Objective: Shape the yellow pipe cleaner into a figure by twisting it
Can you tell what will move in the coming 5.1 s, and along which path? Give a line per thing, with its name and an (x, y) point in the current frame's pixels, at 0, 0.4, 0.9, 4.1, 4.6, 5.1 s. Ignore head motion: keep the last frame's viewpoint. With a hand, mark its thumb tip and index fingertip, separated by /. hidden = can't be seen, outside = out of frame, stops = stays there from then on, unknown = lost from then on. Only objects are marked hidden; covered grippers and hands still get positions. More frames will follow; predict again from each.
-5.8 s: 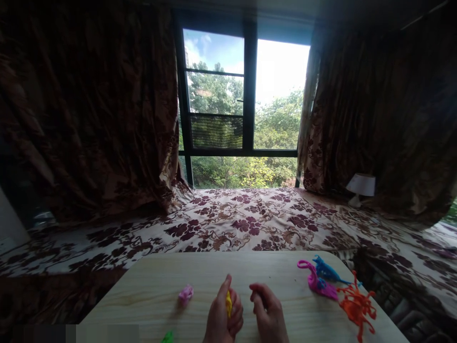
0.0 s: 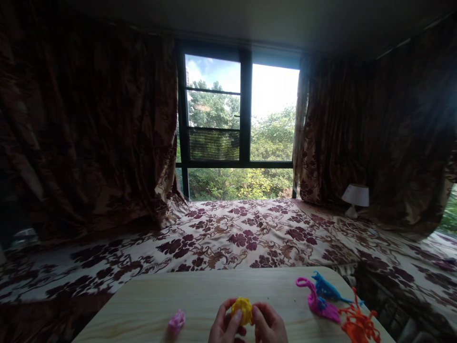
yellow pipe cleaner: (242, 311) (244, 311) (243, 320) (245, 321) (244, 318) (246, 315)
left hand: (241, 308)/(238, 302) (239, 306)/(241, 300) (241, 308)/(244, 319) (244, 309)/(247, 319) (239, 307)/(245, 311) (248, 310)/(251, 314)
right hand: (254, 306)/(251, 313) (254, 306)/(248, 311) (244, 316)/(247, 329) (249, 311)/(251, 319) (238, 328)/(242, 314) (250, 314)/(249, 321)

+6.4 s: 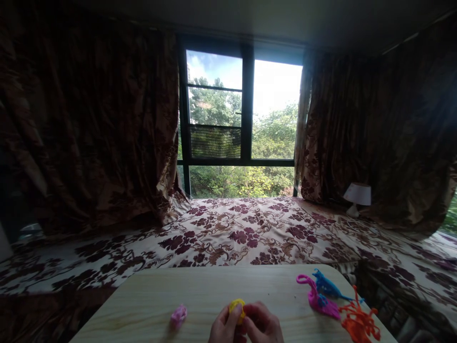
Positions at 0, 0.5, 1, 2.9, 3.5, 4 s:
right hand: (244, 316)/(241, 316) (237, 322)/(238, 325) (245, 316)/(244, 303) (248, 312)/(247, 303) (241, 318)/(243, 311) (250, 313)/(248, 303)

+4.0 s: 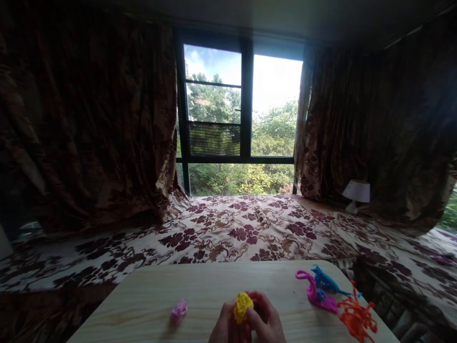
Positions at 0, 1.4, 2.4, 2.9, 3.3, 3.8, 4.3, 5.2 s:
yellow pipe cleaner: (243, 306) (242, 307) (240, 310) (235, 315) (240, 313) (235, 315) (238, 309) (246, 302)
left hand: (244, 300)/(248, 297) (236, 295)/(246, 297) (240, 299)/(245, 299) (237, 304)/(238, 304) unknown
right hand: (249, 308)/(247, 298) (249, 309)/(246, 299) (245, 315)/(243, 304) (239, 320)/(242, 306) (242, 317)/(244, 306) (237, 324)/(242, 310) (245, 313)/(245, 302) (256, 300)/(250, 296)

